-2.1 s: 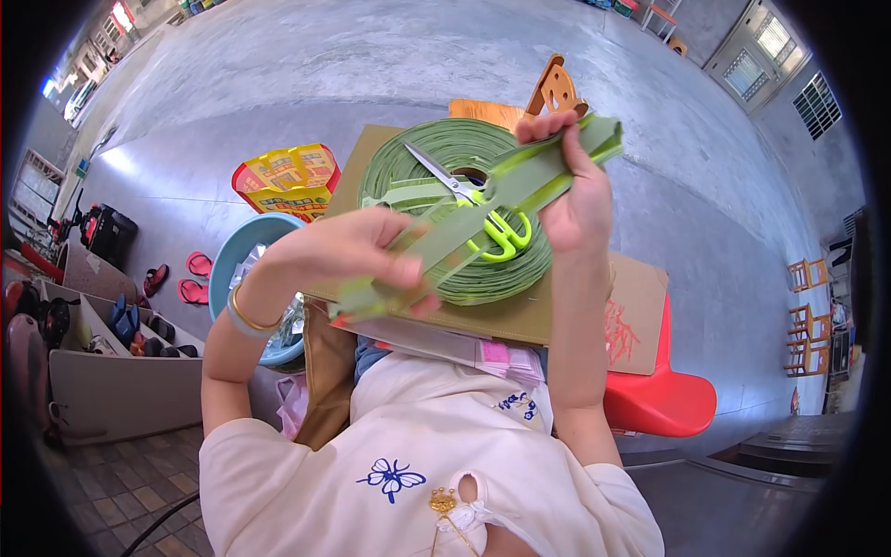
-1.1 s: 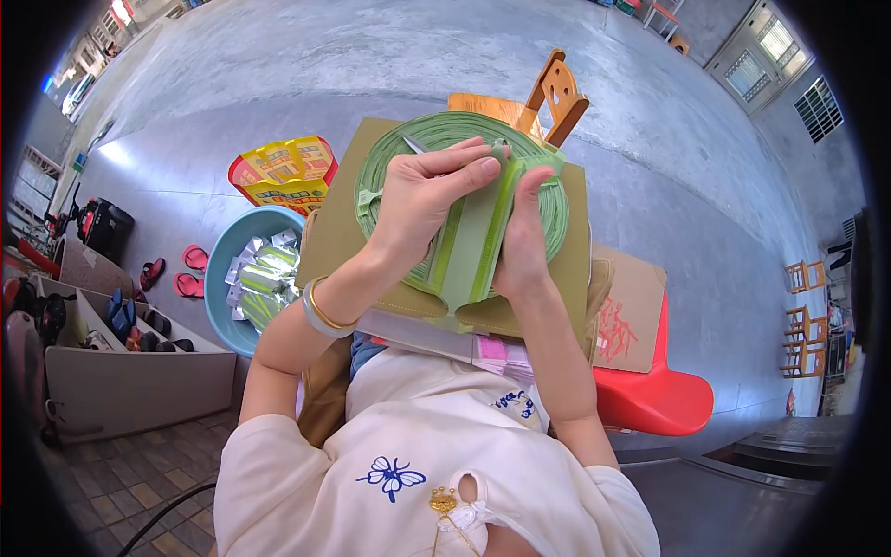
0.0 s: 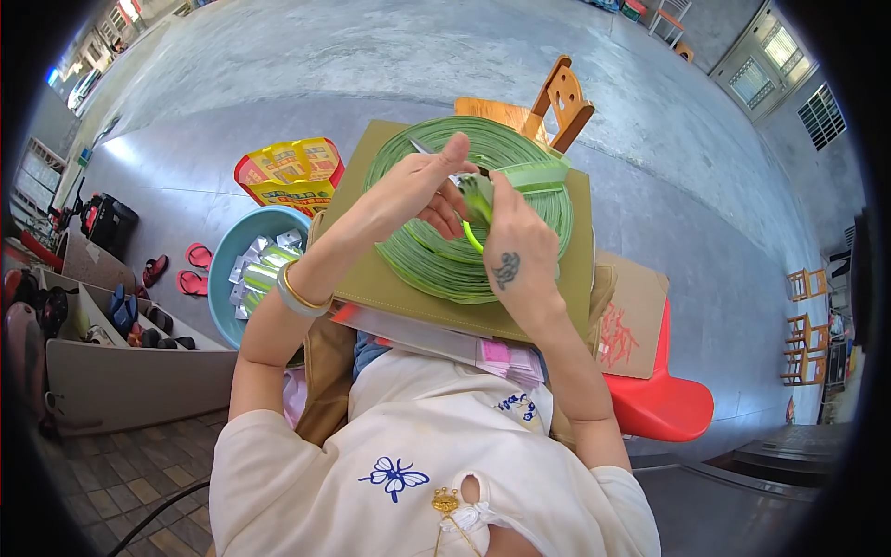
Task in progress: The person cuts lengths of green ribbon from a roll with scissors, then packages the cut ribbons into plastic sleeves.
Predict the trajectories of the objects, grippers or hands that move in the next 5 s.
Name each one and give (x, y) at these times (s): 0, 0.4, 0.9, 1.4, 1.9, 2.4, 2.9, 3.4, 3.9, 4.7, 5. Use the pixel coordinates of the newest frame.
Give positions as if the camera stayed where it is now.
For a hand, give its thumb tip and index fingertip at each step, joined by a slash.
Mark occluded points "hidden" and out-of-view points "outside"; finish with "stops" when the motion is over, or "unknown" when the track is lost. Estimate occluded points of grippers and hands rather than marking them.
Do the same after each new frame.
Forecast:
cut length of green ribbon: (477, 199) (472, 267) (531, 212) (531, 218) (552, 200) (558, 198) (471, 236) (540, 203) (547, 203) (521, 203) (529, 210)
clear plastic sleeve with white header: hidden hidden hidden hidden hidden hidden hidden hidden (418, 340) (470, 237) (470, 184)
left hand: (471, 162)/(476, 176) (460, 206)/(502, 170) (454, 239)/(494, 236) (487, 256)/(497, 250) (497, 249)/(500, 202) (514, 261)/(514, 246) (455, 198)/(461, 179) (387, 339)/(383, 337) (412, 340)/(389, 335) (462, 230)/(483, 178) (446, 197)/(460, 161)
right hand: (495, 216)/(502, 180) (497, 221)/(477, 198) (551, 191)/(523, 179) (545, 196)/(502, 182) (550, 189)/(532, 176) (558, 195)/(530, 180) (476, 254)/(464, 261) (540, 213)/(519, 229) (548, 212)/(524, 227) (524, 208)/(501, 199) (530, 211)/(504, 213)

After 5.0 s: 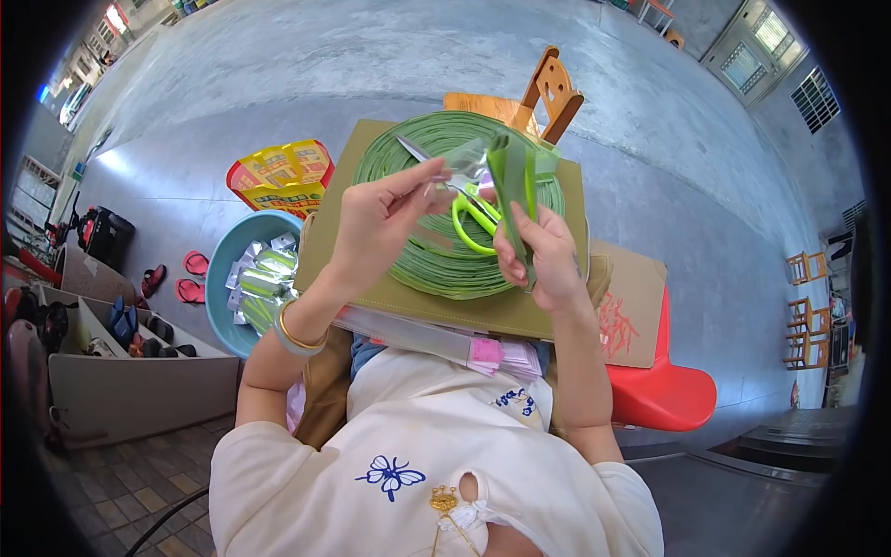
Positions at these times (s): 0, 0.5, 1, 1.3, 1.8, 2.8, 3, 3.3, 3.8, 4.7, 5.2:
cut length of green ribbon: (515, 202) (475, 221) (465, 224) (469, 223) (451, 192) (430, 197) (424, 200) (422, 203) (417, 201) (429, 222) (429, 222)
clear plastic sleeve with white header: (452, 178) (425, 155) (440, 166) (450, 163) (432, 169) (423, 190) (419, 193) (419, 200) (414, 201) (429, 223) (429, 223)
left hand: (429, 192)/(442, 155) (433, 195)/(452, 136) (441, 236)/(492, 218) (446, 239)/(492, 211) (437, 218)/(465, 190) (458, 276)/(468, 209) (452, 272)/(457, 210) (445, 270)/(444, 228) (443, 271)/(437, 229) (404, 291)/(419, 246) (425, 280)/(441, 262)
right hand: (515, 202)/(490, 206) (472, 216)/(448, 233) (468, 221)/(451, 242) (460, 220)/(448, 242) (484, 219)/(462, 219) (430, 275)/(454, 219) (437, 280)/(453, 238) (463, 277)/(465, 269) (462, 279)/(467, 272) (614, 298)/(614, 296) (627, 226)/(626, 219)

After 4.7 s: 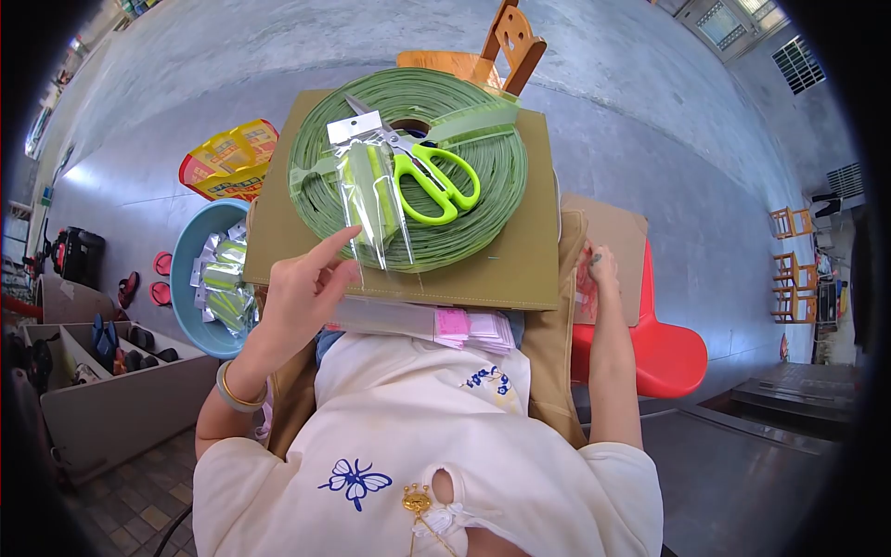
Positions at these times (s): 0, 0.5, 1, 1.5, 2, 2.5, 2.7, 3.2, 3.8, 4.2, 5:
cut length of green ribbon: (369, 191) (369, 191) (369, 191) (369, 191) (369, 191) (369, 191) (369, 191) (377, 200) (389, 209) stops
clear plastic sleeve with white header: (369, 191) (369, 191) (369, 191) (369, 191) (369, 191) (369, 191) (369, 191) (377, 200) (389, 203) stops
olive-green board: (408, 199) (408, 199) (408, 199) (398, 200) (406, 198) (402, 200) (389, 199) stops
left hand: (345, 273)/(355, 222) (371, 257)/(383, 237) (231, 212)/(227, 209) (258, 234)/(247, 250) (250, 237)/(267, 267) (255, 244)/(240, 240) (316, 263)/(312, 221) (372, 281)/(387, 260) (386, 285)/(387, 271) (383, 282)/(391, 262) (377, 280)/(368, 275)
right hand: (592, 254)/(592, 251) (602, 178)/(600, 170) (551, 173)/(558, 172) (548, 143)/(532, 161) (541, 143)/(528, 164) (544, 146)/(538, 164) (564, 122)/(569, 112) (406, 267)/(385, 244) (411, 283)/(412, 271) stops

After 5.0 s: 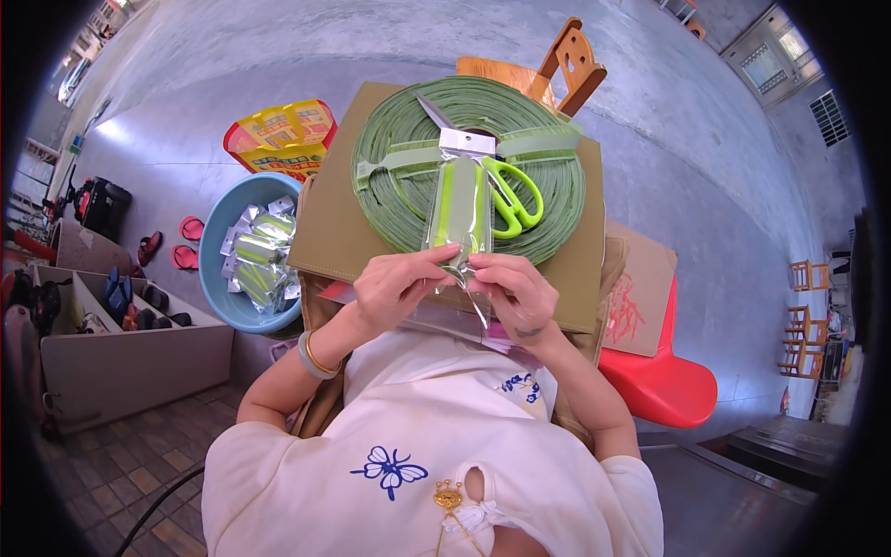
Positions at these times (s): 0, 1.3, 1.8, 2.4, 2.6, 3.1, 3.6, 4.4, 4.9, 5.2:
cut length of green ribbon: (462, 210) (455, 226) (453, 224) (503, 222) (503, 220) (458, 201) (457, 206) (451, 215) (457, 202) (446, 200)
clear plastic sleeve with white header: (462, 207) (455, 215) (451, 209) (516, 204) (505, 215) (458, 195) (456, 199) (450, 201) (458, 184) (441, 180)
left hand: (442, 279)/(437, 273) (438, 281)/(428, 288) (445, 281)/(433, 289) (455, 282)/(442, 283) (461, 294)/(456, 289) (441, 261)/(446, 251) (441, 270)/(433, 268) (431, 270)/(423, 277) (433, 276)/(424, 276) (441, 259)/(445, 265)
right hand: (473, 284)/(482, 271) (482, 282)/(486, 287) (493, 266)/(489, 257) (508, 227)/(497, 236) (508, 219)/(498, 229) (479, 268)/(480, 252) (484, 265)/(488, 262) (473, 264)/(478, 263) (484, 242)/(472, 250) (480, 256)/(475, 254)

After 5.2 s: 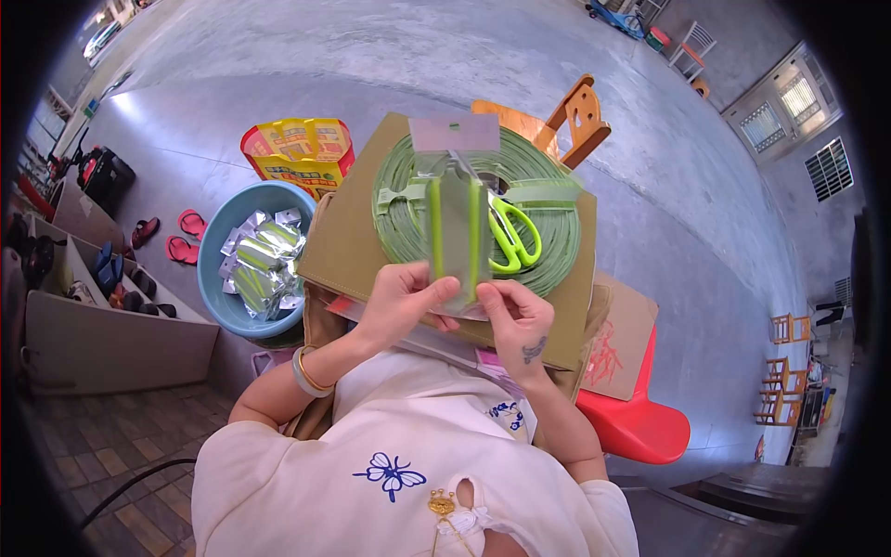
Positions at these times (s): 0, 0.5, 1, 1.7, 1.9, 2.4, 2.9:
cut length of green ribbon: (458, 234) (265, 231) hidden hidden hidden hidden hidden
clear plastic sleeve with white header: (457, 216) (262, 228) hidden hidden hidden hidden hidden
scissors with lime-green handles: (494, 206) (494, 206) (492, 199) (616, 226) (607, 233) (609, 230) (628, 228)
left hand: (452, 285)/(454, 292) (255, 230)/(249, 235) (447, 198)/(435, 178) (375, 137)/(356, 147) (376, 130)/(375, 159) (376, 139)/(369, 163) (391, 133)/(369, 123)
right hand: (487, 286)/(482, 285) (601, 261)/(588, 258) (498, 227)/(515, 217) (599, 227)/(596, 238) (596, 224)/(583, 231) (593, 224)/(582, 234) (614, 222)/(610, 232)

